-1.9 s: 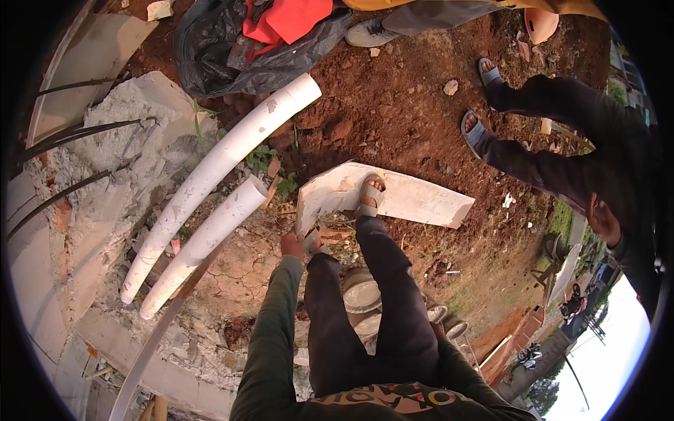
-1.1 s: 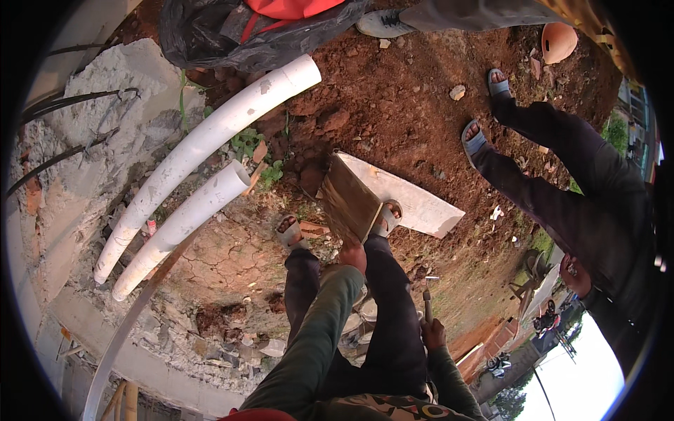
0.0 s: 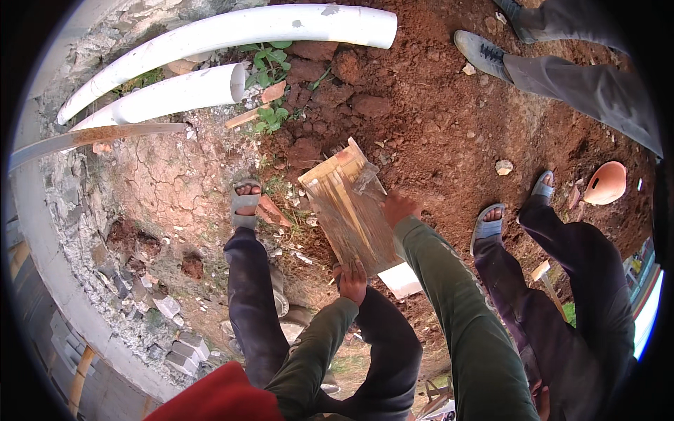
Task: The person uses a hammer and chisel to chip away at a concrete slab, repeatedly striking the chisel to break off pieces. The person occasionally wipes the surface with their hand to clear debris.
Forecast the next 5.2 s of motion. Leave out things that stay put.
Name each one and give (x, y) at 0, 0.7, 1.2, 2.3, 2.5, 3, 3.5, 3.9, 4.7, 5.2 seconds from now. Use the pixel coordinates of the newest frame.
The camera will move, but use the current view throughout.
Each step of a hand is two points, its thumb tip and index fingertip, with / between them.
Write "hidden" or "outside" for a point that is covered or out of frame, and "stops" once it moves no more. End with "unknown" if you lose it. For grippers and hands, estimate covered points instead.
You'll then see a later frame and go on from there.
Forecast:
large cement-stained plywood board: (400, 278) (400, 278) (400, 278) (400, 278) (400, 278) (400, 278) (411, 247) (429, 269) hidden hidden
splintered plywood offcut: (353, 214) (277, 162) (258, 173) (250, 192) (247, 193) (143, 194) (158, 168) stops
wooden-handled hatchet hammer: (374, 184) (391, 210) (333, 206) (300, 248) (365, 217) (331, 232) (369, 162) (371, 169) hidden (231, 211)
left hand: (361, 275)/(356, 260) (244, 183)/(241, 172) (229, 204)/(226, 197) (225, 238)/(224, 235) (223, 236)/(221, 234) (119, 244)/(120, 246) (126, 260)/(107, 243) (204, 251)/(203, 229) unknown
right hand: (379, 204)/(393, 199) (367, 237)/(364, 237) (317, 233)/(323, 237) (291, 285)/(300, 286) (317, 240)/(321, 244) (319, 264)/(329, 264) (367, 189)/(380, 182) (370, 205)/(381, 195) unknown

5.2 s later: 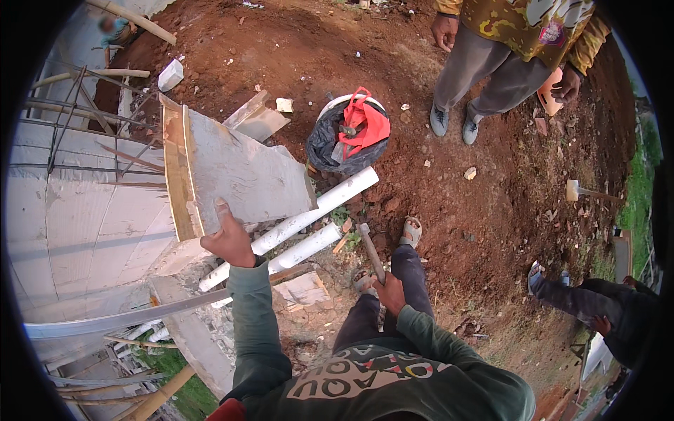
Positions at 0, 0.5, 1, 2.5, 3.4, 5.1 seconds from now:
large cement-stained plywood board: (242, 174) (235, 122) (223, 123) (232, 147) (392, 213) (253, 163)
wooden-handled hatchet hammer: (371, 250) (352, 208) (272, 126) (371, 245) (434, 258) (333, 230)
left hand: (220, 203)/(228, 211) (219, 127)/(219, 139) (211, 130)/(215, 147) (206, 158)/(218, 174) (375, 223)/(364, 213) (260, 193)/(251, 186)
right hand: (372, 280)/(379, 277) (360, 236)/(367, 229) (275, 146)/(282, 146) (371, 272)/(372, 271) (417, 282)/(418, 283) (321, 246)/(321, 254)

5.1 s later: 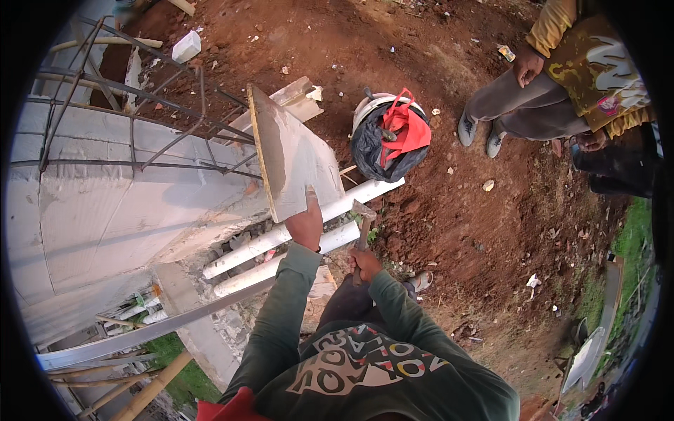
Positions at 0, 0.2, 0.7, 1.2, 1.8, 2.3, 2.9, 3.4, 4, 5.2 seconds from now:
large cement-stained plywood board: (295, 156) (290, 129) (301, 112) (288, 132) (300, 118) (274, 218) (416, 233) (401, 234) (400, 241) (421, 263)
wooden-handled hatchet hammer: (363, 229) (372, 242) (383, 209) (393, 229) (332, 134) (399, 246) (454, 256) (442, 247) stops
left hand: (307, 193)/(296, 184) (307, 155)/(299, 150) (320, 147)/(311, 144) (302, 150)/(294, 149) (318, 146)/(313, 152) (275, 251)/(268, 241) (403, 247)/(399, 241) (386, 245)/(384, 245) (398, 260)/(395, 259) (417, 272)/(416, 264)
right hand: (349, 245)/(349, 253) (362, 261)/(365, 270) (379, 241)/(383, 247) (389, 257)/(394, 264) (354, 185)/(360, 174) (396, 279)/(402, 281) (445, 275)/(450, 276) (443, 258)/(443, 264) (438, 262)/(439, 265) (436, 261)/(439, 266)

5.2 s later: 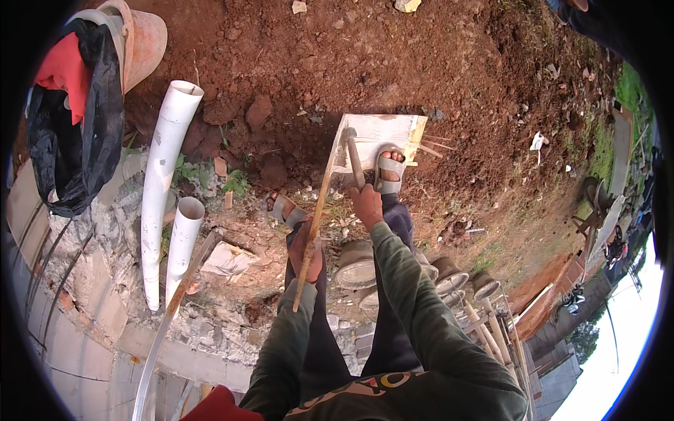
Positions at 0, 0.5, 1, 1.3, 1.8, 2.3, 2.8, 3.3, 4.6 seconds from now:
large cement-stained plywood board: (319, 216) (278, 202) (153, 303) (146, 329) (163, 343) (202, 372) (376, 336) (396, 316) (433, 304)
wooden-handled hatchet hammer: (354, 158) (348, 164) (348, 172) (256, 88) outside outside (224, 182) stops
white bucket with black and red bags: (74, 111) (74, 111) (74, 111) (74, 111) (74, 111) (74, 111) (127, 83) (100, 96) (262, 262)
left hand: (317, 236)/(309, 222) (298, 234)/(291, 223) (194, 330)/(190, 322) (178, 348)/(167, 340) (184, 361)/(188, 351) (234, 400)/(236, 387) (412, 350)/(410, 348) (436, 330)/(429, 328) (462, 319)/(466, 314)
right hand: (355, 186)/(366, 190) (345, 196)/(358, 197) (326, 255)/(338, 247) (159, 230)/(174, 208) (100, 8)/outside unknown

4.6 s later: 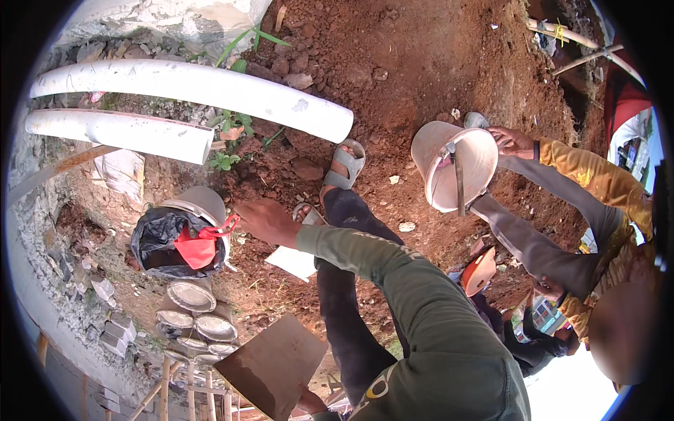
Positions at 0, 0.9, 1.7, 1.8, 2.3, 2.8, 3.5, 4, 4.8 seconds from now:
large cement-stained plywood board: (274, 365) (244, 348) (258, 374) (261, 375) (287, 372) (182, 392) outside outside outside
wooden-handled hatchet hammer: (459, 179) (459, 179) (459, 179) (459, 179) (459, 179) (355, 162) (402, 38) (336, 19) (312, 10)
pale pink plastic bucket: (455, 165) (482, 195) (266, 236) (282, 224) stops
left hand: (297, 383)/(294, 383) (267, 370)/(257, 366) (286, 388)/(277, 387) (290, 389)/(282, 388) (313, 388)/(305, 386) outside/(213, 418) outside outside outside
right hand: (239, 226)/(241, 211) (459, 215)/(467, 225) (295, 215)/(292, 217) (293, 210)/(289, 209) (269, 212)/(270, 206) (374, 207)/(377, 218) (469, 71)/(459, 77) (388, 49)/(385, 55) (341, 43)/(339, 45)

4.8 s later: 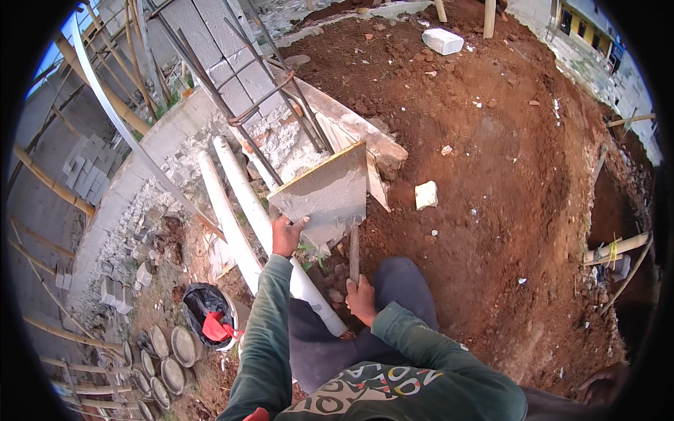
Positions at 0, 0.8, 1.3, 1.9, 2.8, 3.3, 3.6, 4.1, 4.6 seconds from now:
large cement-stained plywood board: (324, 193) (325, 197) (326, 194) (324, 192) (313, 202) (315, 200) (311, 197) (331, 198) (330, 196)
wooden-handled hatchet hammer: (354, 253) (365, 180) (356, 163) (355, 249) (328, 237) (328, 235) (322, 231) stops
left hand: (304, 218)/(298, 214) (312, 207)/(297, 210) (314, 209)/(296, 206) (308, 211)/(294, 209) (286, 217)/(283, 208) (289, 215)/(286, 214) (286, 211)/(277, 213) (310, 168)/(295, 153) (311, 164)/(293, 153)
right hand: (349, 280)/(352, 282) (366, 238)/(378, 217) (373, 209)/(384, 200) (346, 259)/(340, 266) (324, 245)/(321, 252) stops

